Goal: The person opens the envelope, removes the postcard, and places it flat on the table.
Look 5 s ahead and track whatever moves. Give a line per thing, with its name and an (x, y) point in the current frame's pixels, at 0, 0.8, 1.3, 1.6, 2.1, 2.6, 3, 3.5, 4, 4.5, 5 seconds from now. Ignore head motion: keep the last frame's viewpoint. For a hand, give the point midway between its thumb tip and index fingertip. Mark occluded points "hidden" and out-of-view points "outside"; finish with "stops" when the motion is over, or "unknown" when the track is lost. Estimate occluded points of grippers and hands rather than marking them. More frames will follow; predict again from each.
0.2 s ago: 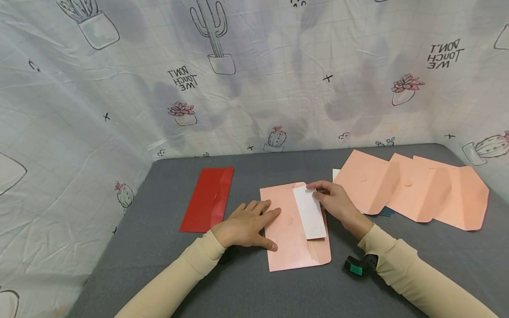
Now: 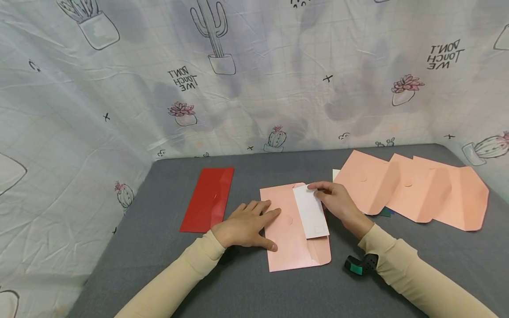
white postcard: (311, 212) (315, 209) (318, 206) (319, 205) (318, 203) (317, 201) (320, 198) (323, 195) (331, 191) (335, 189) (342, 185)
right hand: (311, 191) (316, 188) (320, 185) (322, 183) (322, 182) (323, 181) (324, 179) (330, 176) (336, 170) (341, 168) (349, 164)

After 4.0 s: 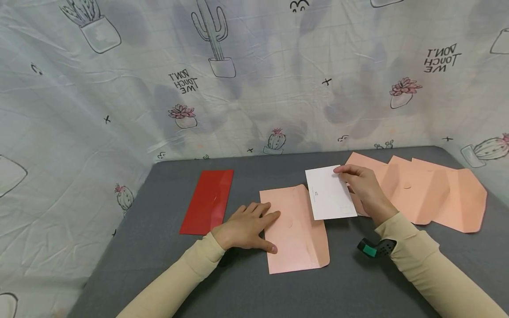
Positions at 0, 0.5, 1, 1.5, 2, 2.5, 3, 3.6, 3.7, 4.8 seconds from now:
white postcard: (330, 193) (334, 191) (341, 187) (350, 182) (357, 179) (362, 178) (362, 184) (360, 189) (360, 190) (355, 193)
right hand: (335, 172) (340, 170) (348, 165) (357, 160) (364, 158) (369, 158) (369, 162) (366, 169) (365, 170) (358, 176)

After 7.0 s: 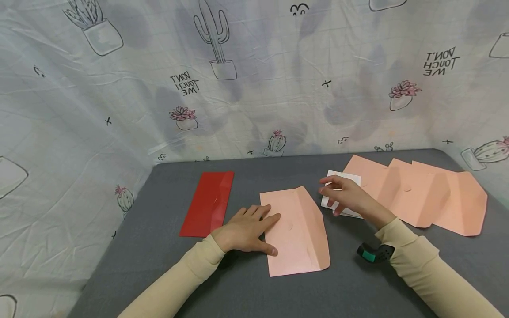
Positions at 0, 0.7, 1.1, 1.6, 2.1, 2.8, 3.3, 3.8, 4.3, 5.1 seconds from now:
pink envelope: (293, 231) (293, 231) (293, 231) (294, 231) (295, 231) (296, 230) (299, 227) (304, 220) (309, 212) (316, 200)
right hand: (318, 189) (311, 196) (309, 200) (308, 203) (308, 206) (308, 205) (311, 200) (317, 193) (324, 183) (336, 174)

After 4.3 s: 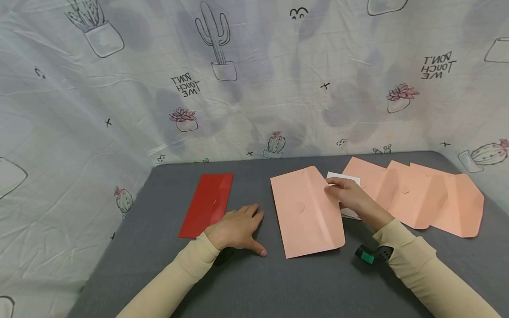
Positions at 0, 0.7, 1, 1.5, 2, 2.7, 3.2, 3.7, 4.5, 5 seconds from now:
pink envelope: (308, 213) (315, 201) (319, 197) (330, 189) (338, 184) (347, 183) (350, 184) (349, 187) (348, 191) (345, 193)
right hand: (323, 185) (334, 176) (340, 172) (350, 166) (360, 163) (371, 165) (373, 167) unknown

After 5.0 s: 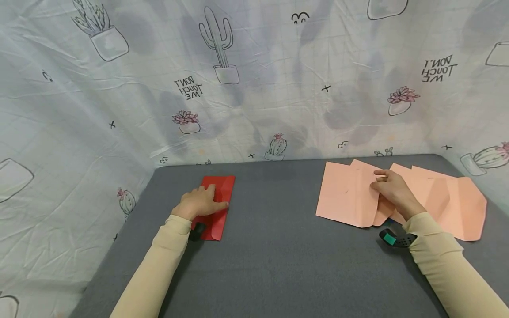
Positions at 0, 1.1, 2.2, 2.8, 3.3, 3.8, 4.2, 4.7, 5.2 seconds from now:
red envelope: (211, 207) (212, 206) (220, 210) (226, 216) (237, 225) (246, 231) (248, 232) (259, 231) (266, 231)
left hand: (217, 199) (216, 199) (228, 203) (232, 208) (239, 213) (248, 224) (250, 227) (258, 228) (263, 228)
right hand: (373, 178) (372, 172) (372, 167) (348, 168) (340, 174) (333, 178) (332, 180) (329, 183) (322, 191)

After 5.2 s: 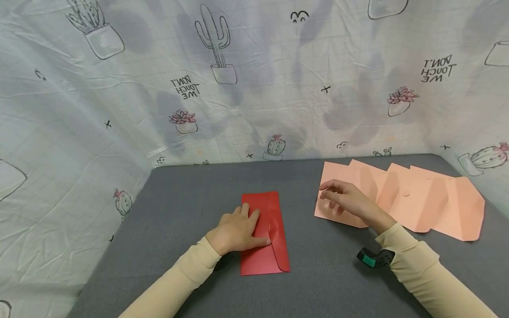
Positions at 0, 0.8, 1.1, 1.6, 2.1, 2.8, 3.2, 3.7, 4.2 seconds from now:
red envelope: (263, 233) (264, 232) (265, 233) (271, 233) (271, 235) (271, 237) (271, 236) (272, 237) (276, 236)
left hand: (260, 230) (261, 230) (262, 230) (269, 231) (270, 237) stops
right hand: (320, 193) (291, 224) (284, 229) (281, 233) (277, 241) (276, 254) (277, 252) (281, 238) (295, 218)

